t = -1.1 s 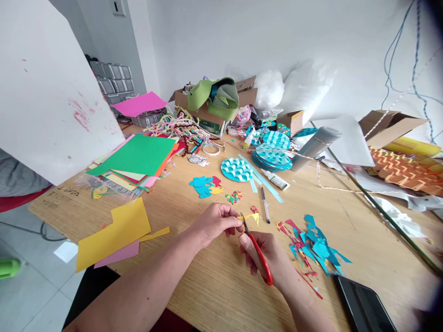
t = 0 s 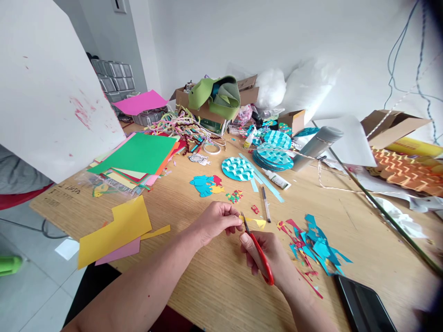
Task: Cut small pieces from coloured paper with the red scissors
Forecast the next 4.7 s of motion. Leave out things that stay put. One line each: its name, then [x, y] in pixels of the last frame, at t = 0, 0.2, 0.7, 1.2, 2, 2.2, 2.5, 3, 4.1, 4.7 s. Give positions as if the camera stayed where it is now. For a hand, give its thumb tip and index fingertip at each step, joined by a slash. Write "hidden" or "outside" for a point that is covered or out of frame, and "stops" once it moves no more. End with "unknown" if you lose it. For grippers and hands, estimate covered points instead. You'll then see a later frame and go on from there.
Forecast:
small yellow paper scrap: [256, 222] [257, 224] [256, 224] [248, 224] [244, 218] stops

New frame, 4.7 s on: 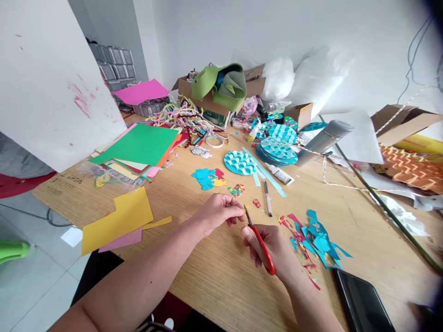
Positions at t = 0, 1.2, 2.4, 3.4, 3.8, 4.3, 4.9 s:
red scissors: [260, 241] [259, 240] [259, 239] [275, 230] [288, 225] [275, 224] [273, 229]
small yellow paper scrap: [245, 210] [246, 211] [246, 211] [251, 212] [253, 217] stops
left hand: [246, 212]/[243, 213] [248, 213]/[244, 214] [248, 213]/[244, 213] [247, 212]/[245, 215] [229, 212]/[230, 214] [221, 207]/[224, 206] [240, 215]/[239, 209]
right hand: [236, 230]/[248, 249] [236, 229]/[246, 246] [237, 228]/[246, 246] [252, 214]/[256, 237] [269, 206]/[265, 229] [264, 218]/[265, 217] [256, 225]/[256, 222]

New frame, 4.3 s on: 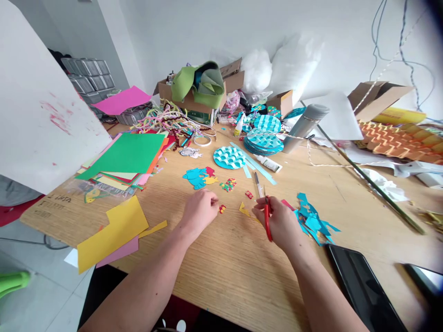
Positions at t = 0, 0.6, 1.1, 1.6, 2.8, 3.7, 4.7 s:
red scissors: [267, 212] [264, 218] [272, 213] [277, 215] [263, 219] [251, 227] [250, 227]
small yellow paper scrap: [244, 210] [244, 210] [238, 206] [248, 207] [224, 195] [221, 196] [217, 196]
left hand: [215, 204]/[218, 203] [233, 209]/[232, 203] [238, 202]/[235, 205] [239, 210]/[250, 206] [238, 201]/[235, 204] stops
right hand: [256, 208]/[257, 207] [249, 216]/[249, 213] [247, 211]/[251, 208] [247, 207]/[251, 207] [245, 211]/[242, 218] [230, 219]/[235, 234] [229, 220]/[237, 235]

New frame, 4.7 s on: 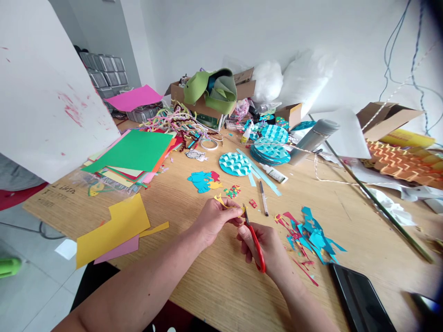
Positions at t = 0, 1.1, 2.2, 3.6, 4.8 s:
small yellow paper scrap: [224, 202] [223, 201] [231, 206] [235, 203] [240, 202]
right hand: [233, 227]/[239, 244] [233, 227]/[240, 244] [233, 231]/[245, 250] stops

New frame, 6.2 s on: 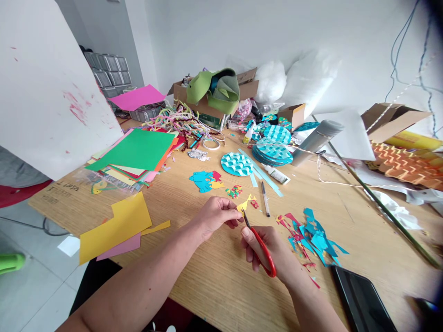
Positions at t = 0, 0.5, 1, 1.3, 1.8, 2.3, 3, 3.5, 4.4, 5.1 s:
small yellow paper scrap: [244, 204] [245, 205] [246, 207] [247, 208] [250, 210] [251, 212] [251, 214] [251, 215] [249, 216] [248, 217]

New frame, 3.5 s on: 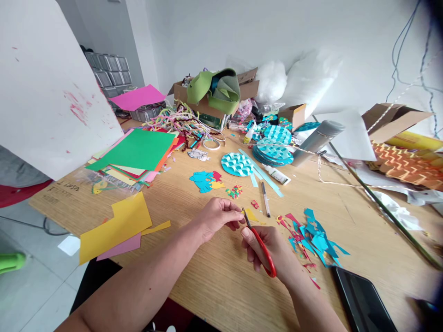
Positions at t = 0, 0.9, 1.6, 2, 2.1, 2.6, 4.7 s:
red scissors: [260, 242] [259, 241] [260, 241] [260, 242] [260, 242] [260, 242] [279, 226]
small yellow paper scrap: [251, 216] [250, 217] [248, 218] [247, 218] [247, 218] [246, 216] [265, 204]
left hand: [247, 217]/[242, 217] [248, 216]/[242, 216] [245, 215]/[241, 214] [245, 217]/[242, 217] [245, 217]/[242, 217] [245, 216]/[241, 216] [220, 211]/[223, 213]
right hand: [235, 231]/[248, 250] [235, 231]/[247, 251] [235, 233]/[247, 252] [234, 233]/[247, 252] [234, 233]/[248, 253] [234, 233]/[247, 253] [257, 211]/[260, 232]

